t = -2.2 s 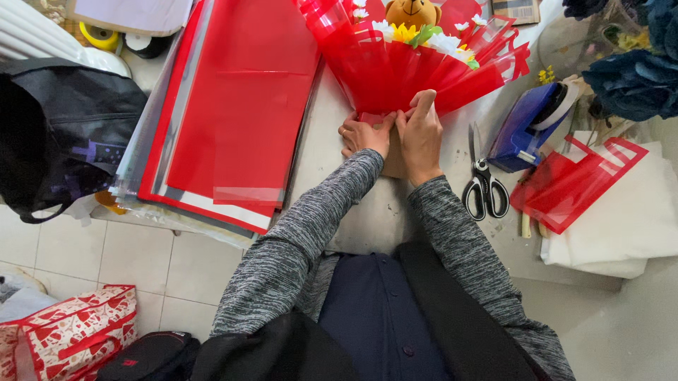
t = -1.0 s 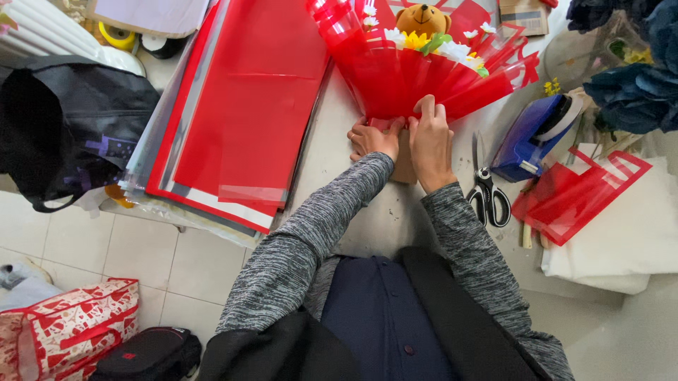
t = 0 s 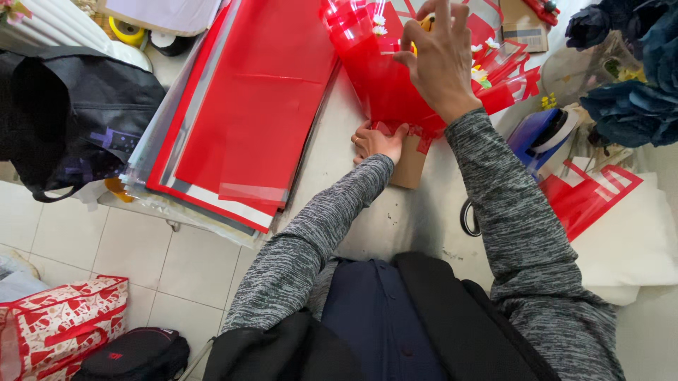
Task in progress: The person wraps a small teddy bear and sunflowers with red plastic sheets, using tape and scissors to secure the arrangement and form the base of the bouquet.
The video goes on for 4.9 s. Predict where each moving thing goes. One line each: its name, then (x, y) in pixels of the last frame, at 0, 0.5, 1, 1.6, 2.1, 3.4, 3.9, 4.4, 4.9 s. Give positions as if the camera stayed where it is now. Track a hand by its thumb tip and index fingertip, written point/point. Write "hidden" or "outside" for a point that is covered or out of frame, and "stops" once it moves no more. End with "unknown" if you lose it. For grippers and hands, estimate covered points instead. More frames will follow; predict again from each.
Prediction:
teddy bear and sunflower bouquet in red wrap: (411, 80) (420, 81) (423, 81) (426, 82) (426, 82) (388, 66) (392, 61) (396, 58) (348, 88)
left hand: (407, 128)/(367, 128) (410, 125)/(369, 128) (408, 128)/(368, 129) (408, 130)/(368, 130) (406, 129)/(369, 129) (346, 130)/(341, 122) (345, 124)/(351, 122) (342, 124)/(353, 121) (333, 157)/(357, 150)
right hand: (395, 55)/(411, 48) (438, 104)/(442, 108) (423, 155)/(415, 130) (421, 157)/(421, 130) (413, 161)/(425, 135) (391, 172)/(397, 141) (397, 174)/(402, 137) (399, 179)/(409, 138) (385, 198)/(375, 158)

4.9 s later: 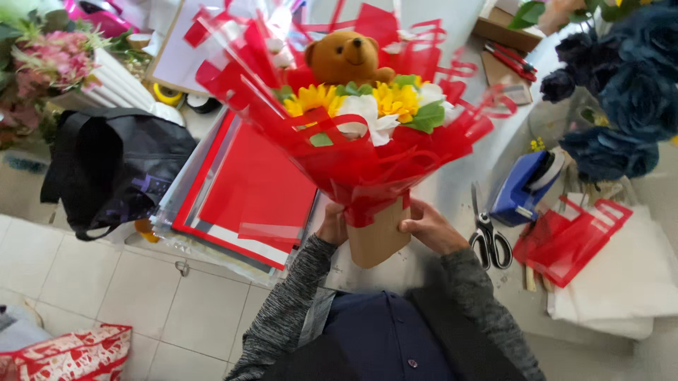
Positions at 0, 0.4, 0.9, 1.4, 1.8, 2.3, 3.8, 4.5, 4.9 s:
teddy bear and sunflower bouquet in red wrap: (360, 138) (373, 145) (360, 99) (384, 105) (385, 108) (383, 99) (351, 90) (389, 92) (400, 95)
left hand: (347, 197)/(369, 190) (375, 221)/(394, 187) (373, 189)/(331, 158) (393, 182)/(332, 155) (396, 182)/(333, 156) (393, 177)/(333, 154) (350, 171)/(312, 154) (382, 169)/(349, 154) (394, 164)/(361, 152)
right hand: (397, 232)/(386, 197) (409, 236)/(390, 212) (449, 203)/(446, 192) (404, 206)/(397, 190) (405, 203)/(389, 188) (405, 201)/(382, 180) (534, 211)/(535, 210) (526, 223)/(522, 231) (508, 215)/(516, 212)

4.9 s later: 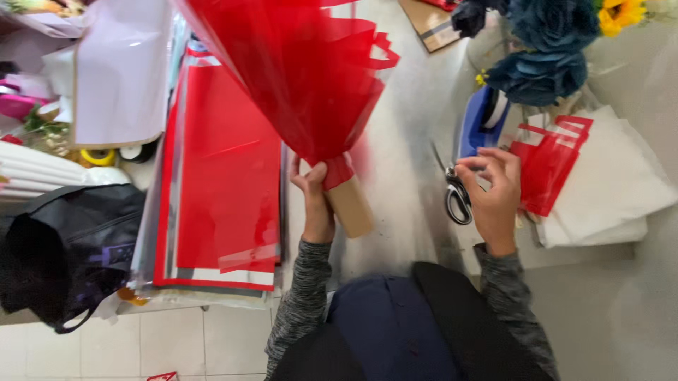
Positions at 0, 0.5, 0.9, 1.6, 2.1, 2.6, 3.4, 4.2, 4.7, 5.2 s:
teddy bear and sunflower bouquet in red wrap: (307, 87) (325, 91) (318, 96) (327, 94) (335, 90) (334, 85) (345, 89) (343, 77) (343, 81) (337, 81)
left hand: (324, 163)/(296, 156) (335, 174)/(299, 163) (336, 176)/(301, 165) (342, 175)/(307, 166) (344, 179)/(307, 165) (344, 176)/(311, 163) (352, 177)/(319, 165) (352, 172)/(325, 162) (360, 168)/(330, 160) (360, 187)/(315, 163)
right hand: (458, 171)/(466, 165) (346, 180)/(347, 177) (340, 179)/(341, 177) (340, 180)/(338, 179) (347, 184)/(330, 173) (363, 193)/(364, 182) (360, 182)/(366, 179) (360, 186)/(374, 177) (367, 179)/(362, 166) (350, 202)/(348, 171)

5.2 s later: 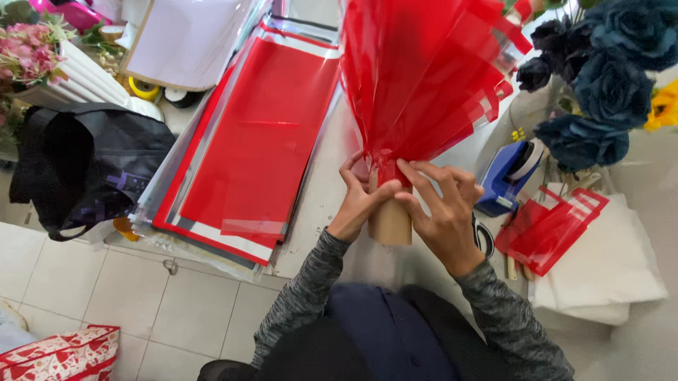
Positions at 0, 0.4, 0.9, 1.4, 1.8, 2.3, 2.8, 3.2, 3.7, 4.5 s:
teddy bear and sunflower bouquet in red wrap: (413, 87) (401, 90) (395, 86) (404, 85) (403, 79) (360, 104) (375, 127) (363, 131) (362, 147) (378, 143)
small folded red plastic sheet: (551, 229) (551, 229) (551, 229) (551, 229) (551, 229) (551, 229) (551, 229) (551, 229) (551, 229) (427, 218)
left hand: (399, 188)/(356, 157) (418, 197)/(361, 149) (409, 190)/(352, 148) (395, 193)/(344, 160) (388, 182)/(343, 150) (352, 201)/(353, 154) (305, 198)/(316, 184) (299, 186)/(299, 172) (364, 202)/(349, 187) (393, 250)/(400, 225)
right hand: (391, 196)/(398, 168) (393, 217)/(397, 172) (386, 219)/(382, 170) (378, 201)/(379, 167) (376, 194)/(374, 158) (375, 218)/(367, 188) (385, 184)/(369, 174) (385, 215)/(387, 196) (553, 259)/(567, 269) (402, 265)/(419, 258)

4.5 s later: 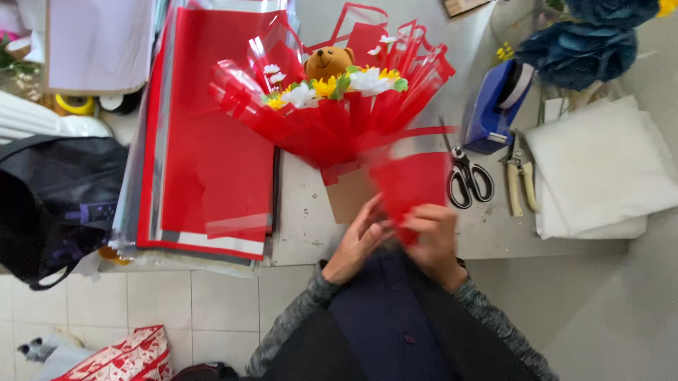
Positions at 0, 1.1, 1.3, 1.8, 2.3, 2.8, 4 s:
small folded red plastic sheet: (411, 182) (389, 165) (378, 151) (376, 139) (385, 168) (374, 149) (381, 171)
left hand: (378, 230)/(383, 195) (348, 193)/(333, 179) (341, 191)/(297, 175) (339, 165)/(286, 158) (335, 167)/(307, 175) (336, 163)/(345, 160) (336, 163)/(289, 160)
right hand: (393, 237)/(410, 227) (383, 187)/(380, 182) (368, 174)/(370, 168) (369, 164)/(374, 157) (385, 166)/(388, 155) (382, 149)/(378, 150) (386, 167)/(387, 158)

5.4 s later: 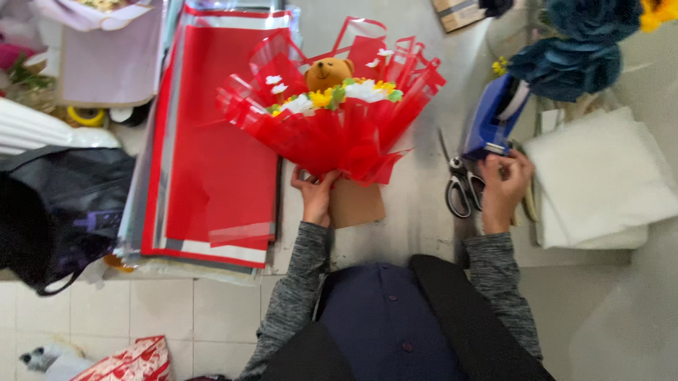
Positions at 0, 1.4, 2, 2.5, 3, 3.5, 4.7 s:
small folded red plastic sheet: (366, 153) (366, 134) (365, 133) (367, 131) (364, 131) (363, 131) (364, 180)
right hand: (490, 161)/(494, 167) (341, 173)/(350, 167) (340, 170)/(347, 166) (339, 171)/(346, 168) (344, 178)/(347, 174) (342, 179)/(340, 174) (380, 174)/(380, 166)

